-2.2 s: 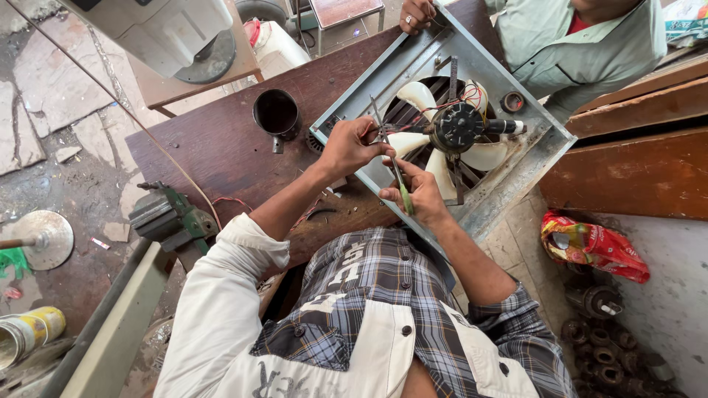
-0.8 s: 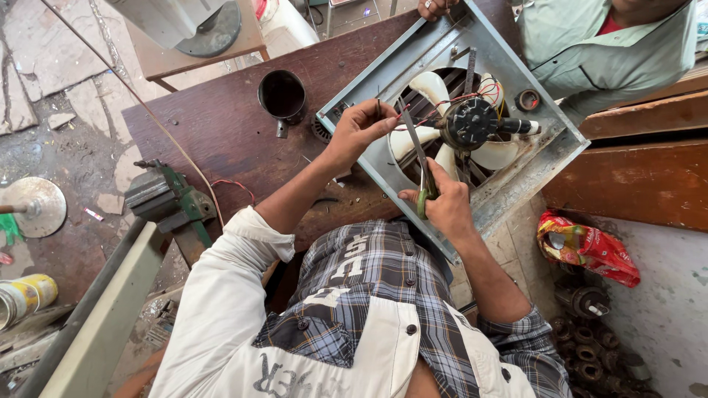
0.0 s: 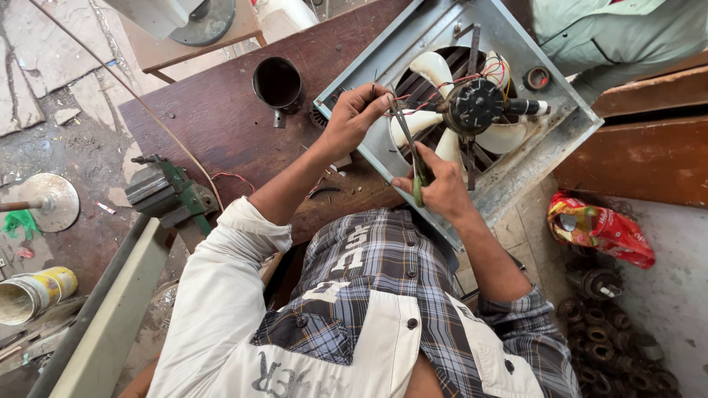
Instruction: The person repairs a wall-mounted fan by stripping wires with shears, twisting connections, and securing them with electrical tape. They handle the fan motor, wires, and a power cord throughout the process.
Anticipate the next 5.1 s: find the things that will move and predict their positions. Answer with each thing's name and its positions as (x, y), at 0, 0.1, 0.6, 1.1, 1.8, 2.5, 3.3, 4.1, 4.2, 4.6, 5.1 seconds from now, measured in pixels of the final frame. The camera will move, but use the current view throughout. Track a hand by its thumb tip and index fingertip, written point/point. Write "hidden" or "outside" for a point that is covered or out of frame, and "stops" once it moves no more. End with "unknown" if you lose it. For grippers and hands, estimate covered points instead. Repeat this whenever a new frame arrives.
green-handled scissors: (414, 155) (413, 151) (409, 139) (405, 155) (347, 167) (320, 173) stops
red and black twisted motor wires: (407, 111) (408, 111) (399, 123) (412, 108) (389, 96) (399, 113) (384, 119) (384, 116) (387, 117) (391, 118) (383, 116)
left hand: (388, 100)/(396, 103) (390, 100)/(396, 108) (388, 98)/(396, 103) (403, 130)/(383, 125) (352, 83)/(371, 67) (400, 126)/(402, 121) (397, 155)/(403, 149) (395, 157)/(401, 151) (397, 158)/(401, 151) (403, 159)/(406, 153) (393, 162)/(417, 131)
right hand: (393, 185)/(410, 146) (391, 180)/(411, 138) (390, 159)/(412, 128) (384, 182)/(394, 148) (363, 201)/(353, 159) (398, 128)/(402, 102) (414, 159)/(417, 152) (413, 170)/(423, 164) (417, 160)/(419, 165) (420, 159)/(422, 165) (408, 154)/(415, 148)

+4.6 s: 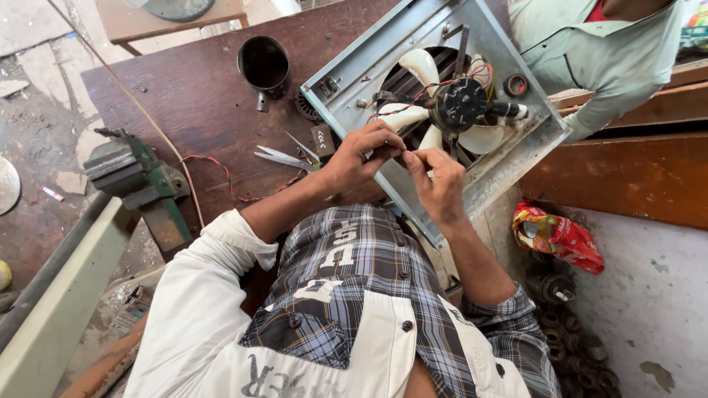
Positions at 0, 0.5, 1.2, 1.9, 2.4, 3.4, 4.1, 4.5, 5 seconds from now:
red and black twisted motor wires: (387, 112) (380, 109) (395, 110) (390, 107) (381, 120) (376, 145) (374, 147) stops
exhaust fan in square metal frame: (438, 111) (438, 111) (438, 111) (438, 111) (438, 111) (438, 111) (445, 99) stops
left hand: (396, 155)/(401, 148) (386, 157)/(414, 127) (408, 173)/(434, 131) (396, 169)/(426, 129) (396, 168)/(421, 141) (342, 140)/(350, 138) stops
right hand: (414, 155)/(414, 161) (404, 150)/(411, 144) (426, 158)/(424, 157) (426, 156)/(420, 163) (429, 154)/(419, 173) (348, 78)/(348, 72) (345, 87)/(345, 82) (345, 88)/(349, 84) (340, 93)/(345, 91)

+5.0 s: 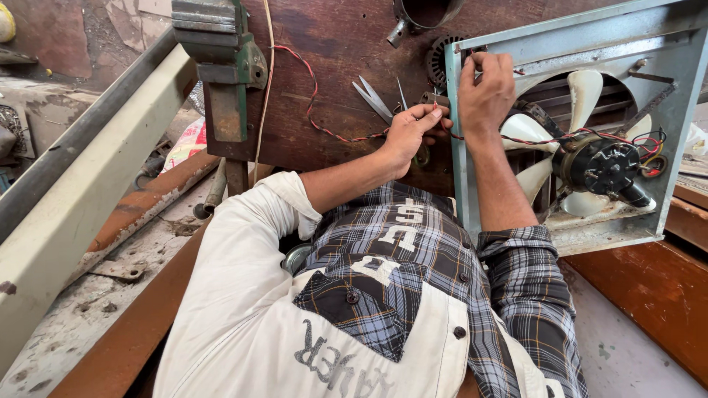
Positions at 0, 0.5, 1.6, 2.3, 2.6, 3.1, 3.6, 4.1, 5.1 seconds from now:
exhaust fan in square metal frame: (577, 139) (569, 130) (555, 130) (553, 133) (551, 126) (556, 129) (550, 116) (556, 131) (553, 121)
right hand: (471, 60)/(475, 60) (472, 61)/(479, 51) (483, 54)/(479, 64) (478, 64)/(477, 70) (477, 58)/(479, 53) (480, 43)/(490, 75) (476, 48)/(473, 34) (487, 54)/(490, 66) (488, 59)/(482, 42)

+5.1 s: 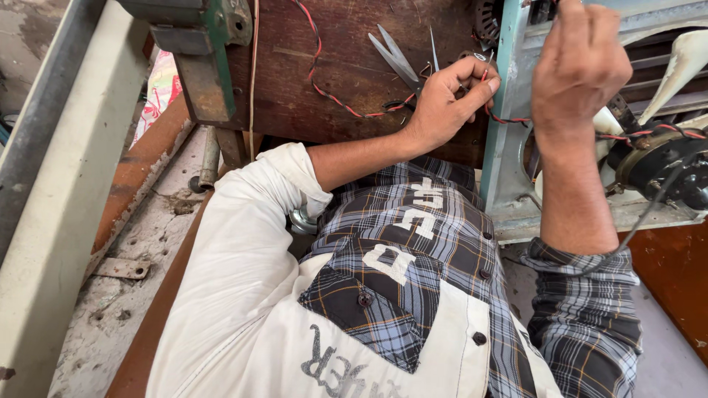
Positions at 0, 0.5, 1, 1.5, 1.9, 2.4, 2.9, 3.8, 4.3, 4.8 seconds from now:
right hand: (568, 25)/outside (561, 12)/(571, 1) (560, 24)/outside (554, 2)/(558, 3) (568, 15)/outside (551, 9)/(559, 7) (554, 19)/(557, 0) (551, 8)/outside (552, 3)/(551, 12) (567, 24)/(573, 18)

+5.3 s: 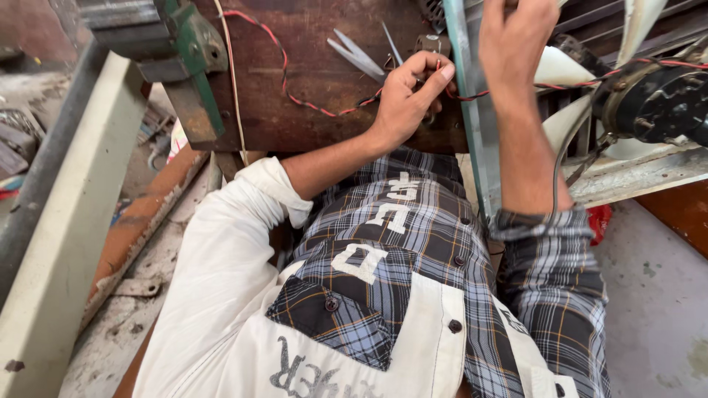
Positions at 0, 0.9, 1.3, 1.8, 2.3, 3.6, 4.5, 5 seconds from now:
red and black twisted motor wires: (471, 97) (527, 104) (533, 112) (534, 111) (549, 105) (534, 109) (543, 99) (538, 96)
exhaust fan in square metal frame: (601, 86) (608, 100) stops
left hand: (447, 68)/(452, 69) (454, 60)/(460, 52) (460, 80)/(463, 69) (448, 70)/(472, 58) (425, 95)/(448, 78) (433, 10)/(437, 8) (430, 2)/(425, 4) (426, 2)/(420, 4)

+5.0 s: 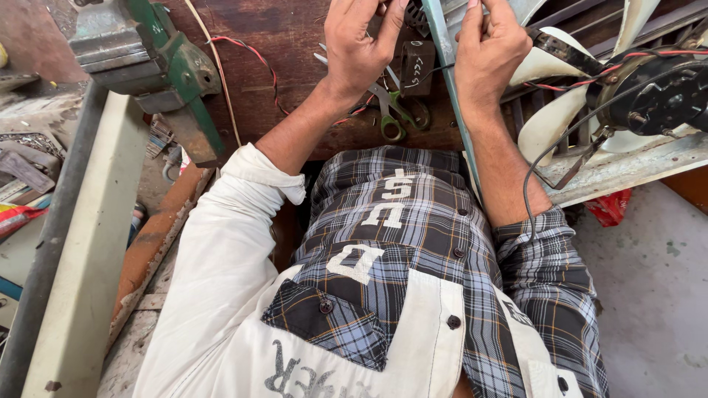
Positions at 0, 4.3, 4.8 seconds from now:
red and black twisted motor wires: (535, 86) (547, 89) (557, 82)
right hand: (474, 1)/outside (503, 13)/(488, 30) unknown

